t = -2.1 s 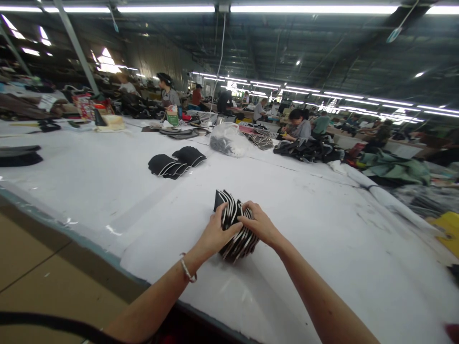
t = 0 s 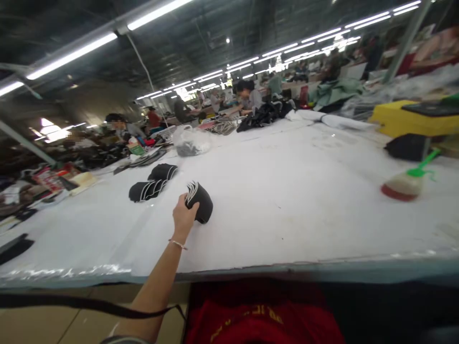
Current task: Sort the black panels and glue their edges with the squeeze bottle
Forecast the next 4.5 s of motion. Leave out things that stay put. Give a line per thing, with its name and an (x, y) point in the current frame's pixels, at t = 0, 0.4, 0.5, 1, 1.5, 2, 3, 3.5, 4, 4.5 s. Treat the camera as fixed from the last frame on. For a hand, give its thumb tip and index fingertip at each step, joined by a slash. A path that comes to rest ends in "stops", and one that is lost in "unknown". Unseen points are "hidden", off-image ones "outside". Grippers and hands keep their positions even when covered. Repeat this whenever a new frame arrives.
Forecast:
fanned pile of black panels: (146, 191) (146, 191) (146, 191) (146, 191) (146, 191) (146, 191) (152, 192) (158, 193) (163, 191) (156, 191)
left hand: (197, 202)/(190, 193) (197, 202)/(192, 194) (197, 203)/(192, 193) (199, 202)/(192, 190) (191, 197)/(187, 193) (195, 198)/(198, 193) (140, 181)/(135, 188) (152, 183)/(149, 186) (155, 183)/(155, 184) (147, 185)/(149, 187)

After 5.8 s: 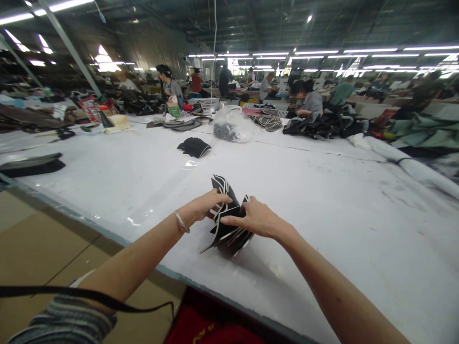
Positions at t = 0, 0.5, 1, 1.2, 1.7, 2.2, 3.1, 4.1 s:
stack of black white-edged panels: (235, 235) (239, 234) (244, 222) (244, 223) (245, 223) (239, 220) (244, 217) (271, 242)
fanned pile of black panels: (224, 196) (222, 196) (221, 196) (221, 196) (216, 199) (217, 198) (213, 212) (207, 217)
left hand: (231, 201)/(224, 199) (237, 196)/(229, 194) (234, 191)/(231, 192) (234, 191)/(232, 194) (232, 195)/(233, 194) (234, 200)/(235, 195) (215, 206)/(218, 197) (241, 249)/(264, 232)
right hand: (221, 218)/(243, 224) (238, 209)/(244, 221) (235, 193)/(248, 209) (229, 194)/(244, 208) (241, 202)/(245, 208) (224, 194)/(235, 200) (241, 206)/(245, 201) (278, 230)/(278, 225)

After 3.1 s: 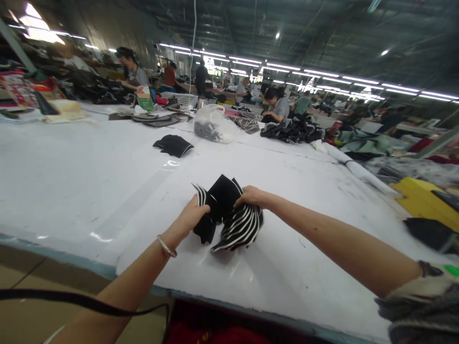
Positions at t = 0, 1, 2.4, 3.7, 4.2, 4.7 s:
stack of black white-edged panels: (237, 218) (265, 240) outside hidden hidden hidden
fanned pile of black panels: (204, 215) (197, 222) (197, 222) (197, 222) (197, 222) (209, 212)
left hand: (209, 209)/(210, 200) (237, 250)/(261, 231) outside outside (174, 224)/(167, 220) (207, 194)/(202, 190)
right hand: (234, 207)/(237, 202) (270, 227)/(269, 222) unknown

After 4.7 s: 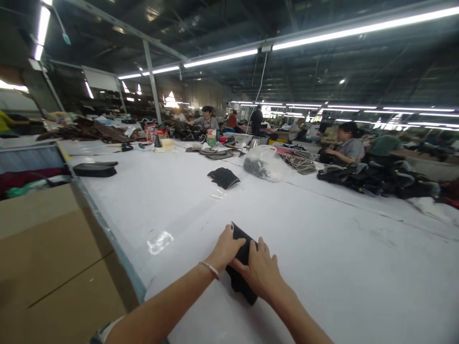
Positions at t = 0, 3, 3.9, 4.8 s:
fanned pile of black panels: (242, 263) (244, 172) (295, 330) outside
pile of black white-edged panels: (224, 178) (233, 170) (269, 323) (264, 318)
left hand: (244, 240)/(240, 232) (236, 162)/(235, 163) unknown
right hand: (232, 258)/(248, 242) (238, 175)/(247, 164) outside/(300, 293) (319, 343)/(308, 310)

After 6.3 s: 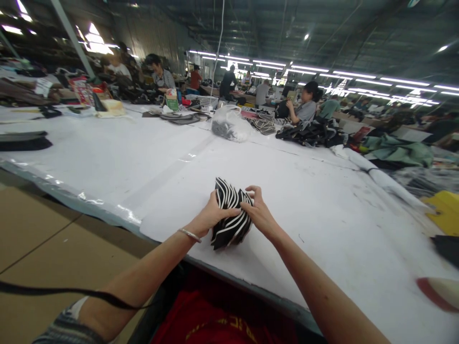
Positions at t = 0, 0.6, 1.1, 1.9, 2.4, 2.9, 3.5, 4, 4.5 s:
fanned pile of black panels: (240, 218) (237, 218) (236, 218) (243, 225) (254, 236) (269, 219) (330, 249) hidden hidden
pile of black white-edged panels: (226, 209) (225, 208) (224, 209) (213, 210) (209, 213) stops
left hand: (241, 208)/(225, 191) (239, 206)/(224, 192) (236, 204)/(224, 192) (217, 202)/(215, 196) (242, 272)/(245, 234) (256, 247)/(259, 226) (296, 274)/(325, 266) unknown
right hand: (244, 203)/(245, 193) (239, 200)/(240, 194) (233, 195)/(236, 193) (251, 215)/(259, 204) (263, 230)/(272, 218) (273, 225)/(273, 214) (345, 270)/(344, 251) unknown

